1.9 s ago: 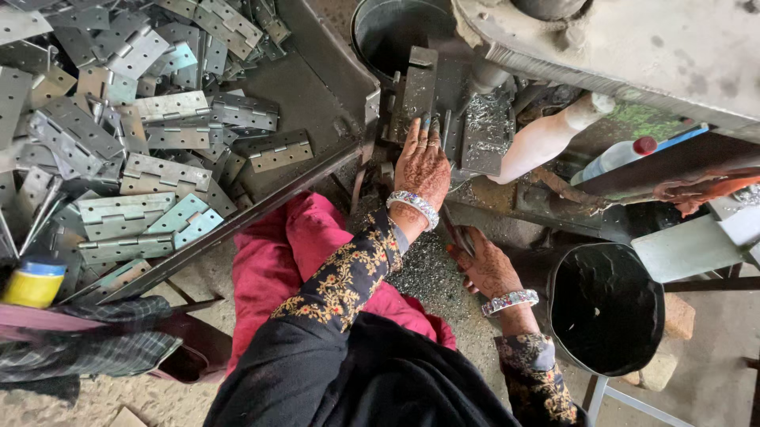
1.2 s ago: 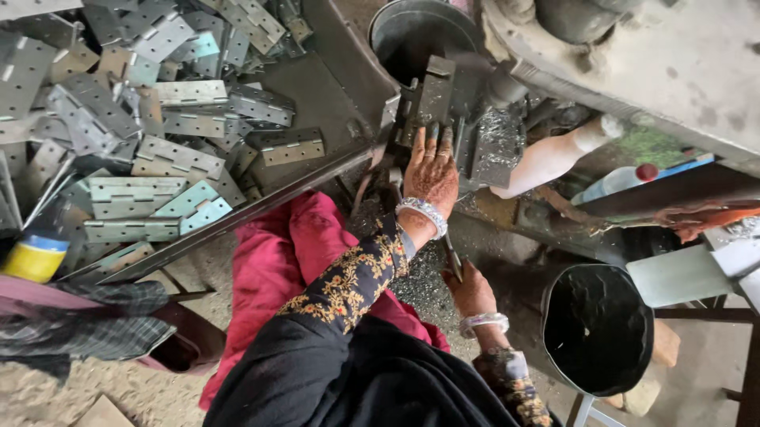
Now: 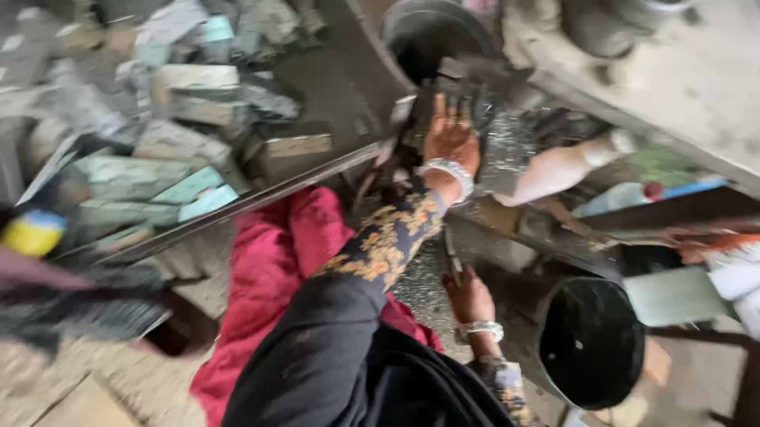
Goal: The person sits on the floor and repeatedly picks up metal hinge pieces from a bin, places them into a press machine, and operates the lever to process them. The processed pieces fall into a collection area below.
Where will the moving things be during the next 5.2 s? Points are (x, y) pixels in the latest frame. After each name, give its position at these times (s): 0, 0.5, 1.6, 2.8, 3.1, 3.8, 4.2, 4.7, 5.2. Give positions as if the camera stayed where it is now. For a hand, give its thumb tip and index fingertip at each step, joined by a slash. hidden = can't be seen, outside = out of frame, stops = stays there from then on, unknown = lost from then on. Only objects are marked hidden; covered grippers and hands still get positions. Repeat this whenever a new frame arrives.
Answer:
bent metal press lever: (451, 255) (472, 246) (467, 239) (462, 242) (453, 249) (462, 231) (458, 228) (469, 226) (480, 243)
dark steel hinge: (471, 104) (500, 94) (500, 94) (500, 94) hidden hidden hidden hidden hidden
brownish steel hinge: (297, 144) (315, 140) (445, 144) (481, 114) (475, 107) (479, 107) (476, 103) (467, 136) (479, 145)
left hand: (470, 124)/(474, 93) (320, 149)/(320, 124) (433, 168)/(440, 161) (468, 146)/(464, 131) (470, 140)/(468, 120) (470, 132)/(468, 117) (465, 130)/(465, 112) (454, 166)/(457, 144) (489, 163)/(482, 157)
right hand: (445, 275)/(462, 273) (489, 247)/(500, 233) (483, 245)/(496, 235) (456, 262)/(474, 256) (449, 264)/(466, 259) (471, 264)/(471, 242) (459, 256)/(470, 252) (482, 239)/(511, 223) (473, 254)/(495, 238)

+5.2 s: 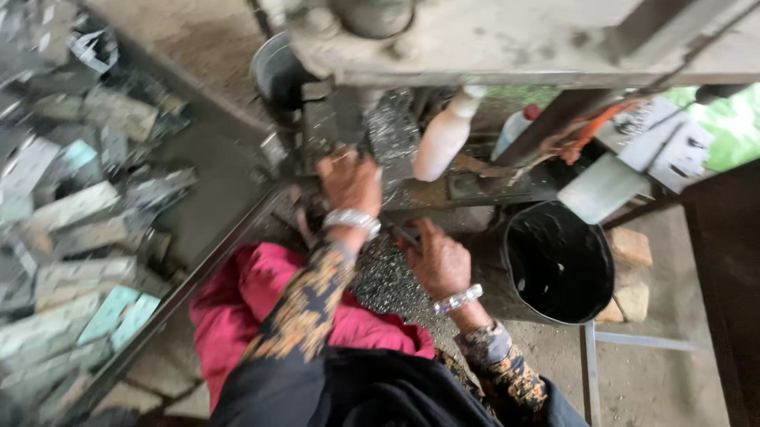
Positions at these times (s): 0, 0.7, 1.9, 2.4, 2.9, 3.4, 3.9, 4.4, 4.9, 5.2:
bent metal press lever: (404, 235) (394, 232) (400, 244) (400, 247) (386, 232) (378, 230) (394, 232) (403, 241) (401, 246) (397, 234)
brownish steel hinge: (362, 152) (353, 151) (356, 127) (341, 122) (346, 119) (346, 119) (346, 119) (346, 119) (346, 119) hidden
shiny silver hinge: (74, 206) (74, 206) (74, 206) (74, 206) (74, 206) (224, 199) (236, 205) (350, 177) (343, 142) (349, 127)
left hand: (375, 164)/(368, 161) (369, 178)/(346, 159) (355, 151)/(348, 140) (350, 143)/(346, 125) (177, 179)/(155, 165) (235, 191)/(238, 196) (240, 206)/(244, 196) (372, 202)/(361, 188) (369, 170)/(354, 154) (363, 155)/(353, 143)
right hand: (402, 247)/(415, 224) (392, 254)/(410, 232) (398, 267)/(413, 255) (406, 272)/(418, 251) (404, 213)/(424, 202) (393, 223)/(405, 204) (410, 241)/(423, 226) (402, 255)/(417, 229) (401, 266)/(418, 257) (403, 259)/(415, 247)

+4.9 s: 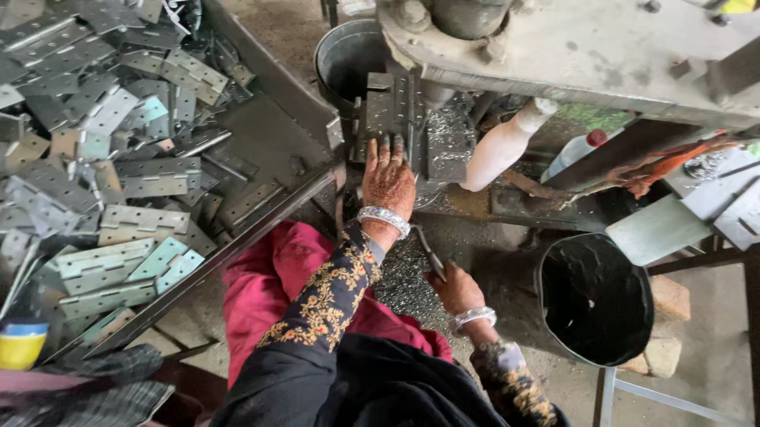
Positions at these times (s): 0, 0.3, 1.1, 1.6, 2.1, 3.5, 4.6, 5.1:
bent metal press lever: (430, 253) (429, 240) (429, 235) (422, 233) (428, 232) (432, 237) (433, 246) (426, 251)
shiny silver hinge: (406, 142) (413, 129) (410, 113) (402, 164) (416, 156) (411, 155) (410, 138) (409, 122)
left hand: (416, 172)/(403, 154) (412, 157)/(404, 144) (405, 144)/(400, 135) (389, 199)/(388, 176) (417, 169)/(410, 158) (417, 183)/(402, 161) (406, 162)/(399, 142) (409, 149)/(400, 135)
right hand: (427, 272)/(445, 267) (431, 266)/(444, 256) (432, 261)/(450, 250) (436, 242)/(456, 218) (440, 245)/(458, 220) (430, 252)/(449, 227) (434, 273)/(456, 258) (430, 273)/(450, 263)

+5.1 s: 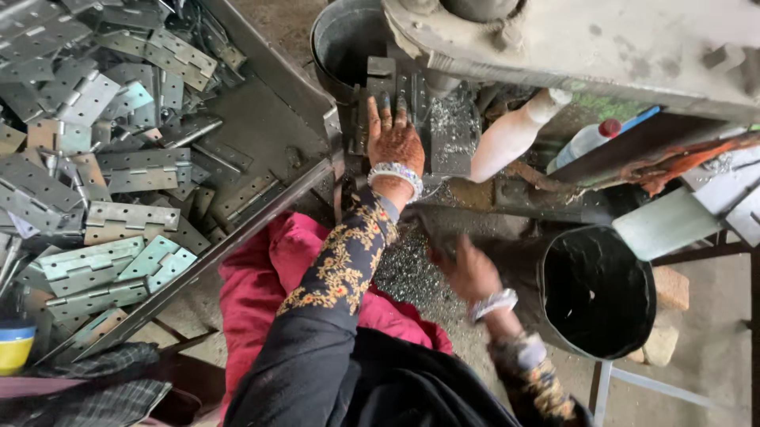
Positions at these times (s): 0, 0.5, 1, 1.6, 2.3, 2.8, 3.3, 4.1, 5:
bent metal press lever: (427, 237) (430, 230) (424, 223) (425, 226) (473, 268) (434, 228) (431, 243) (430, 234) (433, 220)
grey steel hinge: (192, 132) (192, 132) (193, 133) (220, 132) (445, 242) (406, 159) (411, 128) (414, 106) (419, 156)
left hand: (412, 131)/(402, 114) (277, 152)/(263, 147) (247, 137)/(249, 136) (248, 141)/(236, 123) (446, 246)/(432, 219) (420, 189)/(412, 151) (419, 157)/(404, 137) (411, 131)/(404, 109) (390, 192)/(396, 173)
right hand: (431, 260)/(451, 249) (456, 222)/(470, 205) (443, 218)/(469, 205) (439, 226)/(455, 207) (474, 216)/(479, 206) (446, 222)/(465, 202) (425, 266)/(448, 245) (434, 254)/(455, 242) (445, 230)/(468, 202)

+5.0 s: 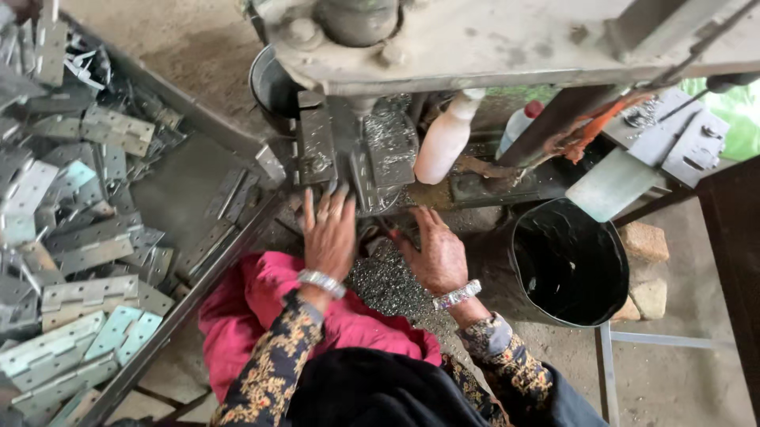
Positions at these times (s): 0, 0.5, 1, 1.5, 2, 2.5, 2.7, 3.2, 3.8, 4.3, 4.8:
bent metal press lever: (389, 231) (392, 234) (404, 249) (402, 254) (400, 251) (400, 246) (397, 244) (408, 259) (391, 254) (390, 239) (393, 238)
grey steel hinge: (354, 176) (354, 174) (345, 152) (339, 139) (333, 129) (334, 131) (329, 126) (326, 144) (326, 144) (326, 144) hidden
dull steel hinge: (204, 253) (204, 253) (204, 253) (204, 253) (204, 253) (204, 253) (204, 253) (212, 260) (212, 243) (341, 149) (349, 137)
left hand: (346, 213)/(348, 194) (369, 184)/(358, 174) (366, 169)/(346, 151) (361, 162)/(351, 142) (353, 158)/(348, 146) (358, 155)/(351, 139) (353, 151)/(347, 136) (250, 236)/(222, 222) (222, 245)/(218, 231) (356, 169)/(352, 142) (367, 189)/(356, 181)
right hand: (402, 238)/(418, 208) (404, 237)/(415, 213) (406, 268)/(427, 244) (399, 273)/(420, 253) (398, 273)/(417, 256) (403, 262)/(420, 248) (409, 260)/(427, 244) (430, 263)/(441, 227) (413, 243)/(419, 225) (405, 233)/(416, 218) (399, 243)/(406, 223)

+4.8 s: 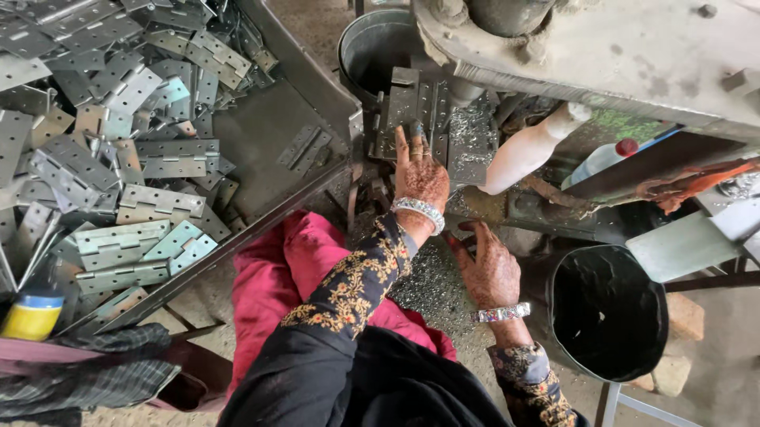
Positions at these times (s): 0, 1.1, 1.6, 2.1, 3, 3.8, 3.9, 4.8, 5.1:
bent metal press lever: (449, 237) (444, 235) (439, 232) (434, 222) (432, 232) (431, 214) (427, 224) (441, 235) (439, 234)
dull steel hinge: (435, 125) (429, 143) (422, 142) (428, 140) (423, 134) (421, 119) (406, 129) (432, 119) (431, 118)
left hand: (432, 181)/(422, 170) (434, 189)/(415, 183) (427, 164)/(416, 139) (424, 158)/(413, 139) (416, 157)/(413, 133) (408, 152)/(407, 124) (402, 146)/(398, 123) (429, 141)/(420, 119) (425, 144)/(419, 133)
right hand: (454, 244)/(466, 226) (451, 247)/(468, 226) (444, 254)/(457, 248) (437, 255)/(458, 255) (431, 263)/(450, 259) (433, 249)/(455, 229) (423, 251)/(434, 248) (444, 259)/(464, 259) (445, 263)/(468, 246)

